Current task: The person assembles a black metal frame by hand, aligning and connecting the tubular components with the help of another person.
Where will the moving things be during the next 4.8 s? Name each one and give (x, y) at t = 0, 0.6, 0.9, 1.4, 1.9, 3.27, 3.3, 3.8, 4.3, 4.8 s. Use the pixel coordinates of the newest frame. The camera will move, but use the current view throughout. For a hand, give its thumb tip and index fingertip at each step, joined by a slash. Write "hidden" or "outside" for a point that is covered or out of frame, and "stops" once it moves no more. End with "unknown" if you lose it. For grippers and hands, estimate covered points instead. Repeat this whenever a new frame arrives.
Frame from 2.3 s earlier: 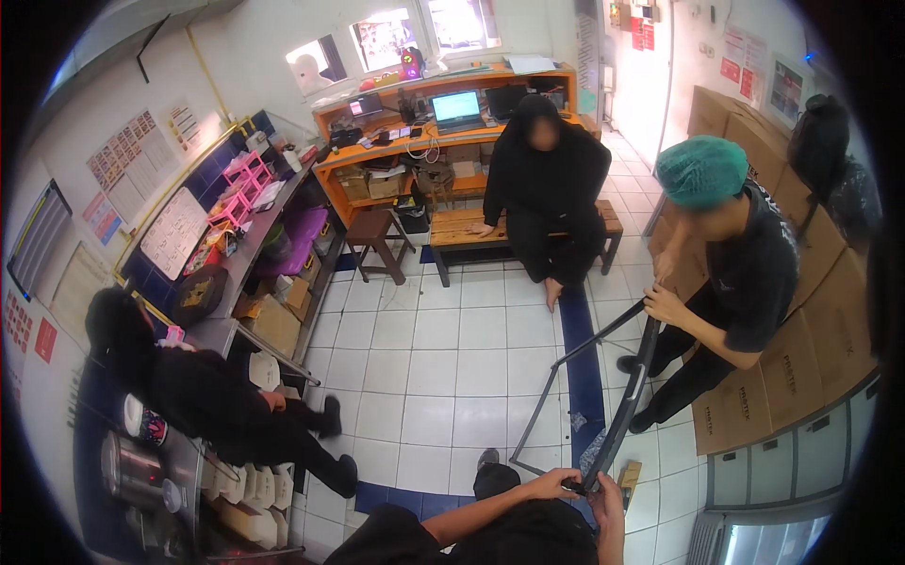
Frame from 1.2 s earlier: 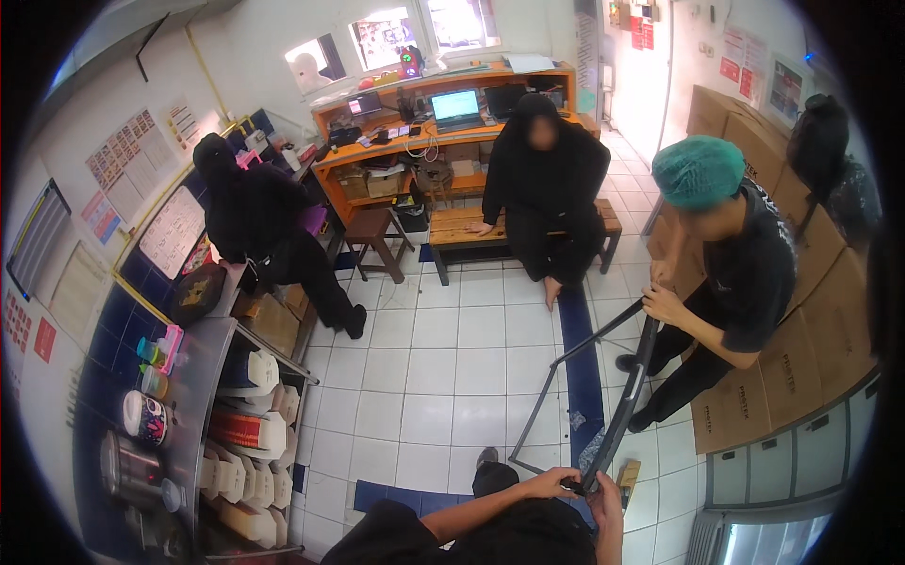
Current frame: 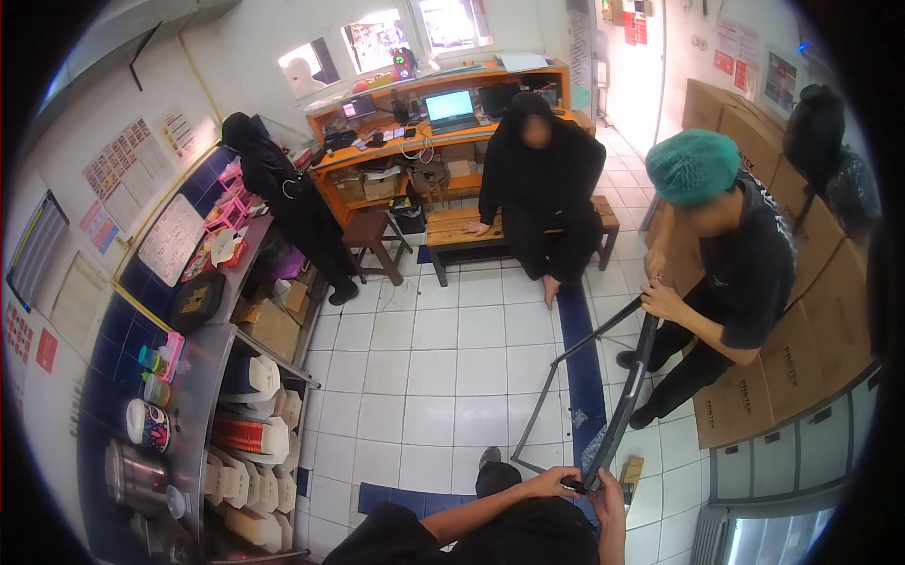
black metal tube frame: (633, 391) (628, 403) (625, 404) (626, 403) (625, 403) (625, 402) (626, 404) stops
left hand: (579, 496)/(575, 485) (576, 499)/(575, 488) (575, 499)/(576, 487) (576, 499)/(576, 487) (575, 499)/(574, 487) (594, 468)/(592, 471) stops
right hand: (604, 471)/(599, 471) (601, 474)/(597, 475) (601, 474)/(596, 475) (601, 473)/(596, 476) (600, 474)/(596, 476) (571, 490)/(598, 479) (572, 490)/(598, 479) (578, 490)/(597, 489) (576, 490)/(594, 489) (579, 488)/(588, 497)

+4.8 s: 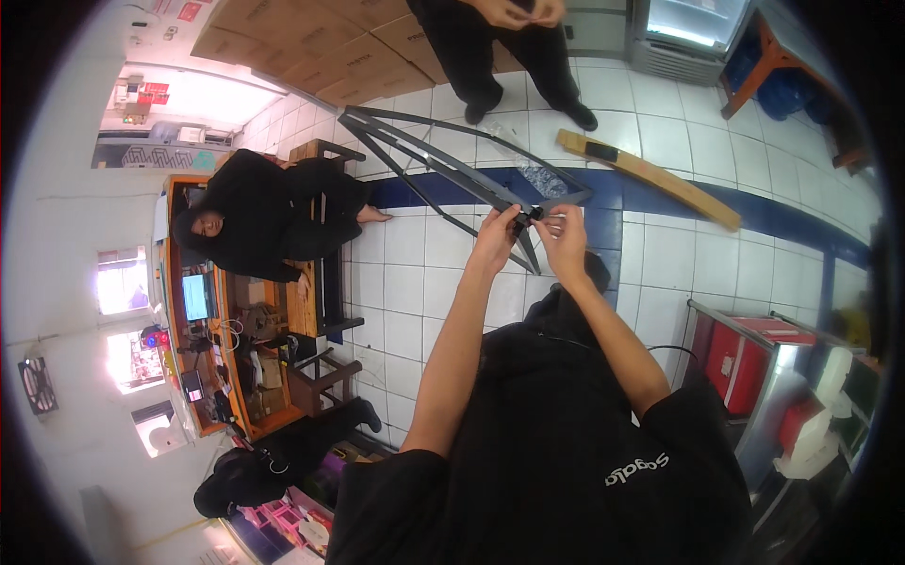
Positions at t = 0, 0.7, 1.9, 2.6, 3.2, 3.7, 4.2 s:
black metal tube frame: (443, 164) (439, 162) (448, 167) (434, 157) (431, 153) stops
right hand: (537, 222)/(551, 211) (543, 224)/(549, 206) (543, 241)/(552, 224) (521, 230)/(545, 216) (525, 220)/(547, 204) stops

